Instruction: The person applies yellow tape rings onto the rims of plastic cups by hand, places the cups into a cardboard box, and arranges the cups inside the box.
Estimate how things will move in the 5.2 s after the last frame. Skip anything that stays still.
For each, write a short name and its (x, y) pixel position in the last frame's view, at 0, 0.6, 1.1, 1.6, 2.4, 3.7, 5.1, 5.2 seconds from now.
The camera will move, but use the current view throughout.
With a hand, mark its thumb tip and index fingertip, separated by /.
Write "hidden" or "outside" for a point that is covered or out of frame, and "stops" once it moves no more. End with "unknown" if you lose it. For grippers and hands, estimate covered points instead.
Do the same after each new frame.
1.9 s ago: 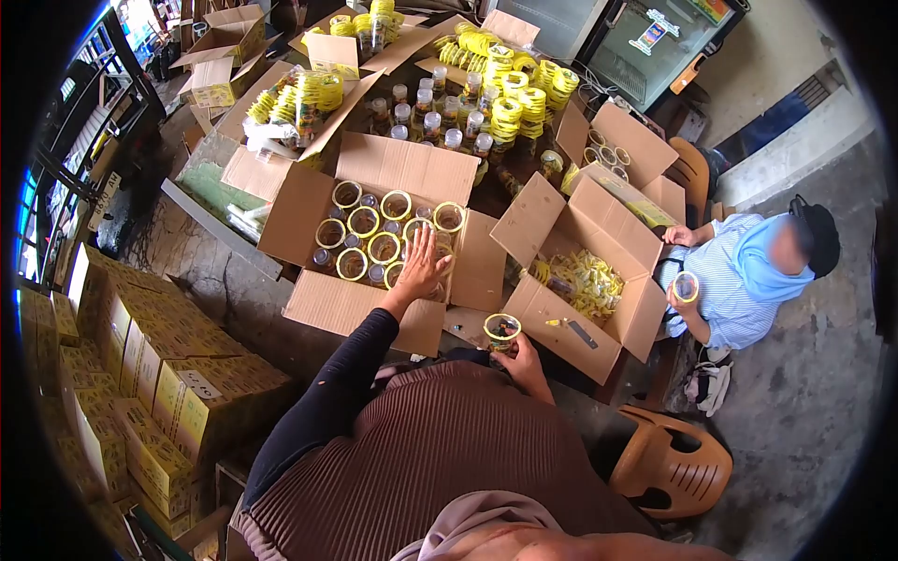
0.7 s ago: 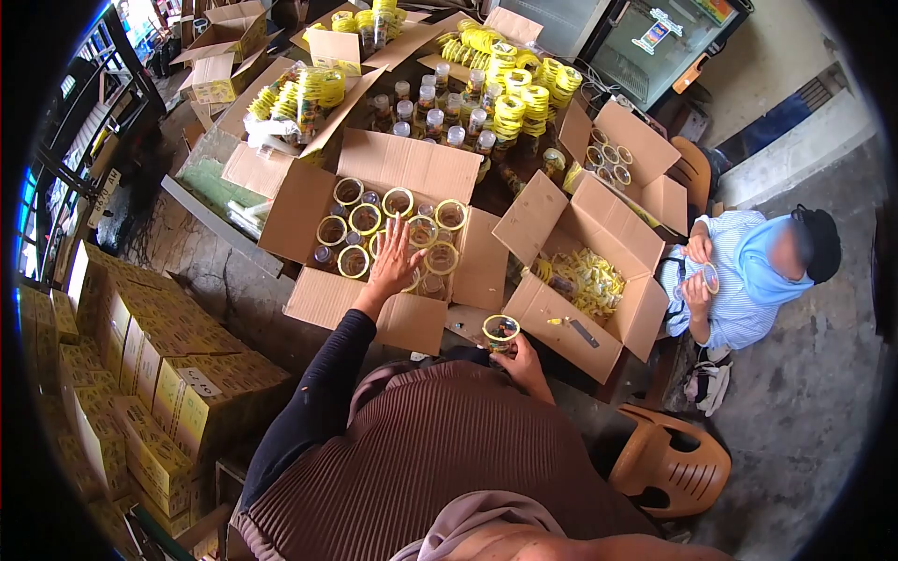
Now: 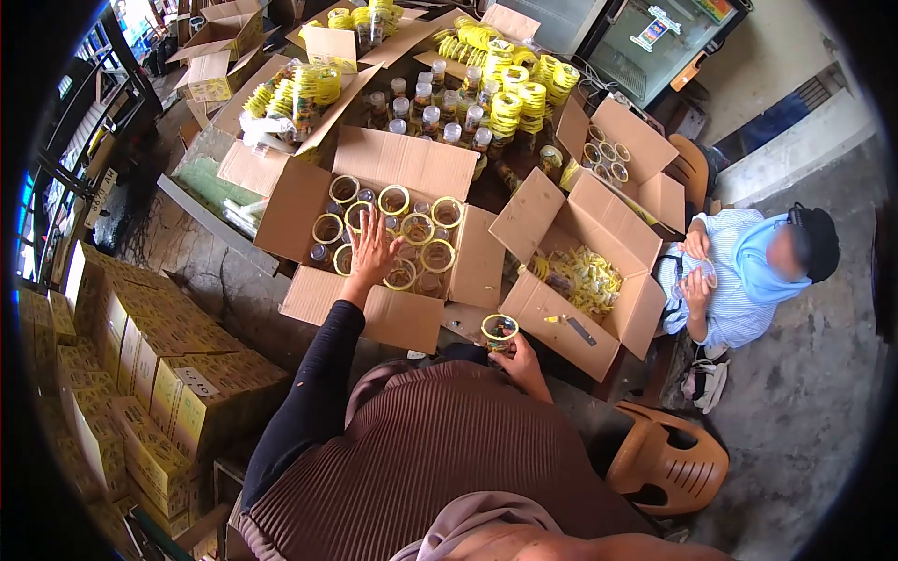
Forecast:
clear plastic cup with yellow rim: (500, 331) (502, 330) (501, 328) (502, 327) (485, 289) (381, 241) stops
right hand: (490, 351)/(502, 332) (492, 351)/(505, 332) (493, 348)/(505, 330) (493, 346)/(505, 328) (474, 311)/(493, 279) (371, 241)/(393, 201) (376, 238)/(399, 211) (377, 241)/(398, 211)

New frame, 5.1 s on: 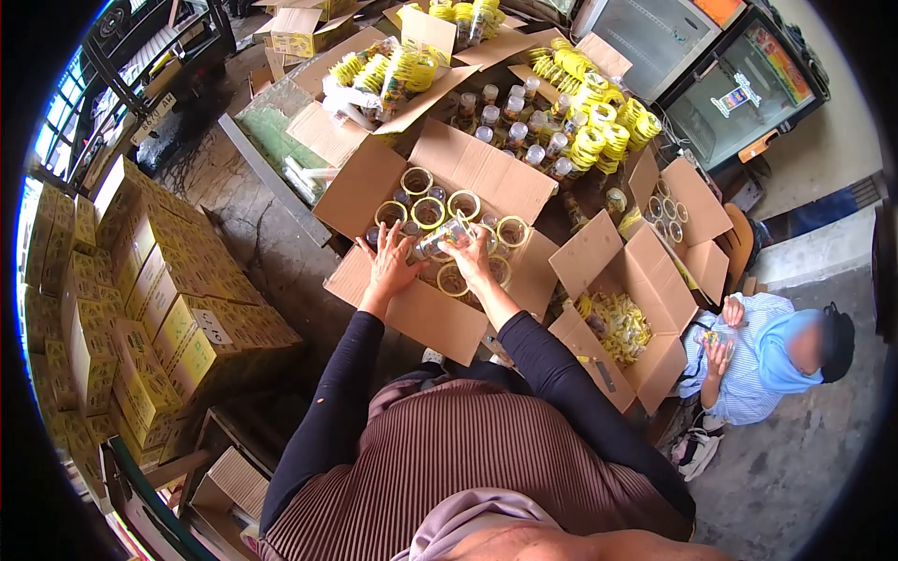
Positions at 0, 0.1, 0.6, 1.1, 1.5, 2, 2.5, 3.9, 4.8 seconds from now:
clear plastic cup with yellow rim: (439, 240) (441, 239) (428, 244) (419, 254) stops
right hand: (440, 239)/(467, 218) (438, 241)/(466, 217) (430, 257)/(435, 221) (442, 265)/(428, 233) (443, 267)/(434, 242) (569, 321)/(576, 304) (604, 332)/(610, 321) (599, 321)/(600, 312) (599, 325)/(606, 309)

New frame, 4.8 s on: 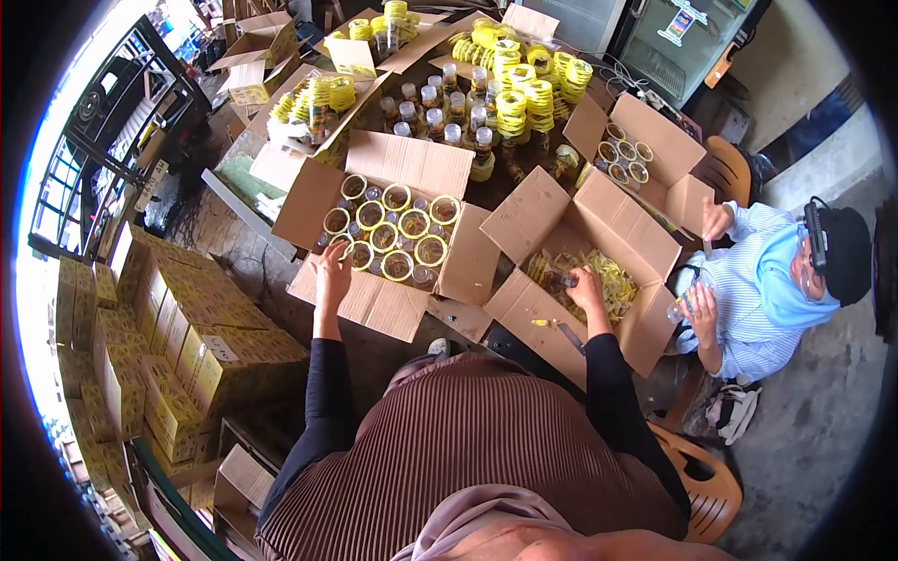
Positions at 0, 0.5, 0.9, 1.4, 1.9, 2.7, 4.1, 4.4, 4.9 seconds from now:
stack of yellow-rimmed plastic cups: (551, 275) (567, 276) (586, 285) (553, 246) (549, 270) stops
clear plastic cup with yellow rim: hidden hidden hidden (630, 303) (609, 301) (613, 326) (611, 313) (607, 323) (602, 324)
left hand: (351, 251)/(348, 240) (559, 289)/(540, 238) (592, 286)/(587, 257) (571, 256)/(539, 225) (609, 322)/(602, 279) (609, 340)/(614, 309) (614, 320)/(618, 291) (604, 336)/(606, 303) (603, 335)/(606, 312)
right hand: (567, 287)/(572, 269) (577, 304)/(591, 286) (594, 320)/(607, 301) (628, 325)/(643, 309) (619, 314)/(624, 296) (624, 315)/(630, 309) (621, 302)/(629, 295) (618, 312)/(624, 305) (613, 305)/(615, 308)

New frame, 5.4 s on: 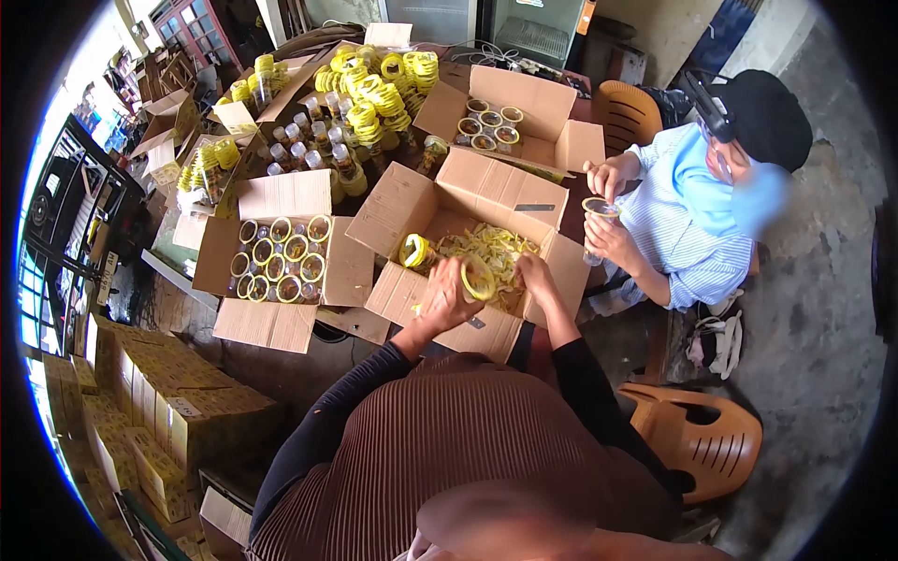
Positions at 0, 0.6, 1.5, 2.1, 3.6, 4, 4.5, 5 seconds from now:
clear plastic cup with yellow rim: (471, 280) (467, 285) (478, 293) (458, 282) (457, 284) (467, 300) (464, 323) (446, 320)
left hand: (477, 291)/(468, 256) (476, 304)/(468, 266) (486, 304)/(476, 280) (467, 292)/(443, 255) (472, 300)/(458, 270) (478, 319)/(473, 286) (470, 341)/(463, 308) (444, 335)/(446, 305)
right hand: (522, 252)/(520, 264) (478, 273)/(483, 268) (506, 260)/(498, 268) (494, 259)/(497, 255) (520, 257)/(524, 260) (476, 285)/(480, 275) (477, 307)/(483, 301) (459, 307)/(464, 303)

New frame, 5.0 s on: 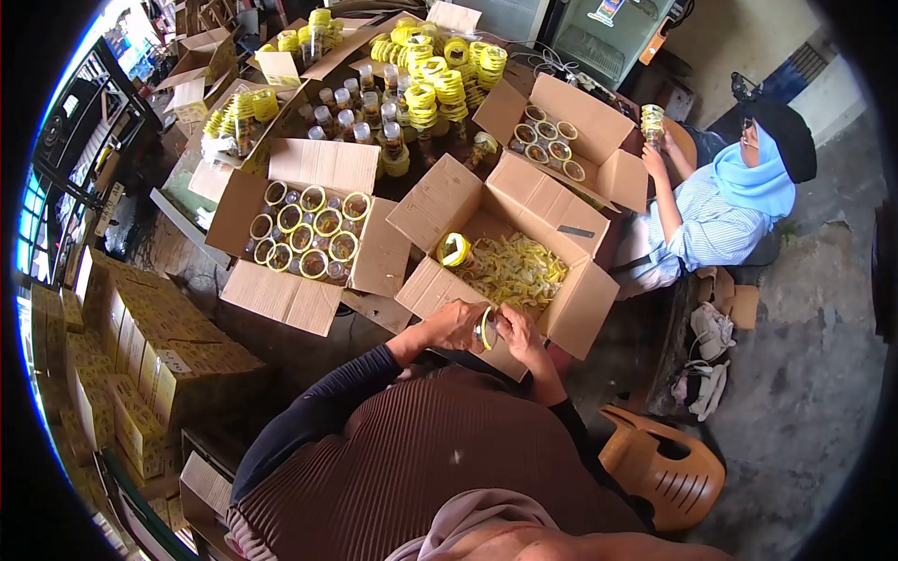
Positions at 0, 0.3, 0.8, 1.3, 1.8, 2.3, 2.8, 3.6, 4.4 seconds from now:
clear plastic cup with yellow rim: (481, 328) (480, 307) (469, 277) (472, 270) (477, 282) (475, 269) (479, 261) (464, 241) (466, 249)
left hand: (478, 342)/(484, 313) (479, 325)/(479, 295) (472, 297)/(472, 250) (471, 285)/(474, 242) (474, 295)/(486, 261) (473, 274)/(483, 249) (473, 273)/(476, 241) (452, 249)/(458, 241) (464, 262)/(458, 248)
right hand: (497, 318)/(502, 315) (496, 291)/(501, 295) (523, 275)/(528, 282) (506, 280)/(513, 273) (499, 278)/(503, 277) (498, 261)/(498, 270) (506, 254)/(499, 266) (529, 268)/(535, 272) (494, 321)/(509, 309)

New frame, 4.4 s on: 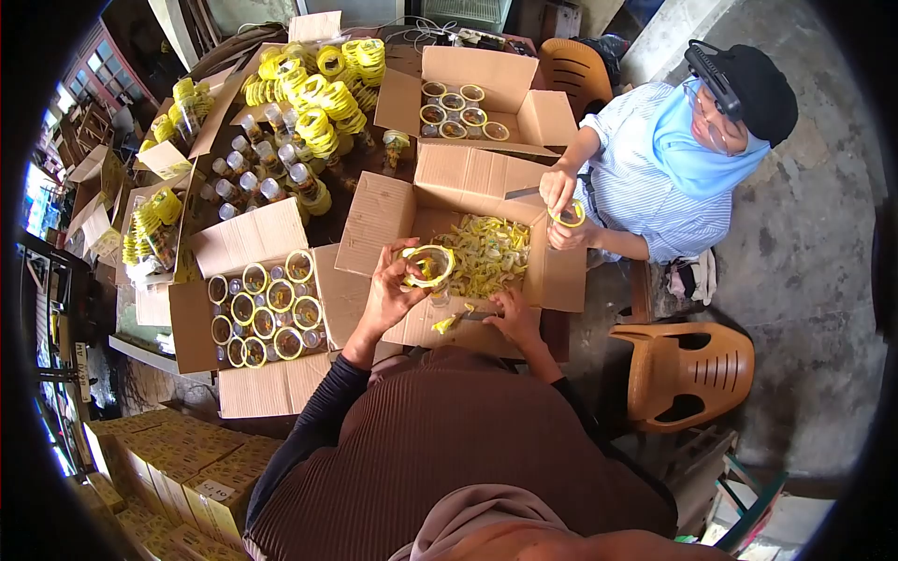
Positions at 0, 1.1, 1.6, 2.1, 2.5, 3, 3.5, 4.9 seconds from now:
clear plastic cup with yellow rim: (429, 269) (437, 273) (442, 274) (443, 275) (439, 272) (445, 282) (443, 292) (439, 279)
flat metal knife blade: (480, 317) (463, 282) (466, 280) (476, 256) (473, 307) stops
left hand: (433, 283)/(422, 273) (452, 284)/(428, 247) (457, 283)/(431, 252) (458, 288)/(435, 251) (448, 283)/(429, 246) (452, 285)/(442, 253) (442, 288)/(440, 279) (439, 292)/(443, 283)
right hand: (484, 316)/(492, 298) (473, 289)/(479, 291) (471, 281)/(477, 284) (483, 267)/(488, 264) (482, 302)/(483, 294) (474, 277)/(472, 269) (468, 278)/(464, 272) (472, 264)/(475, 258)

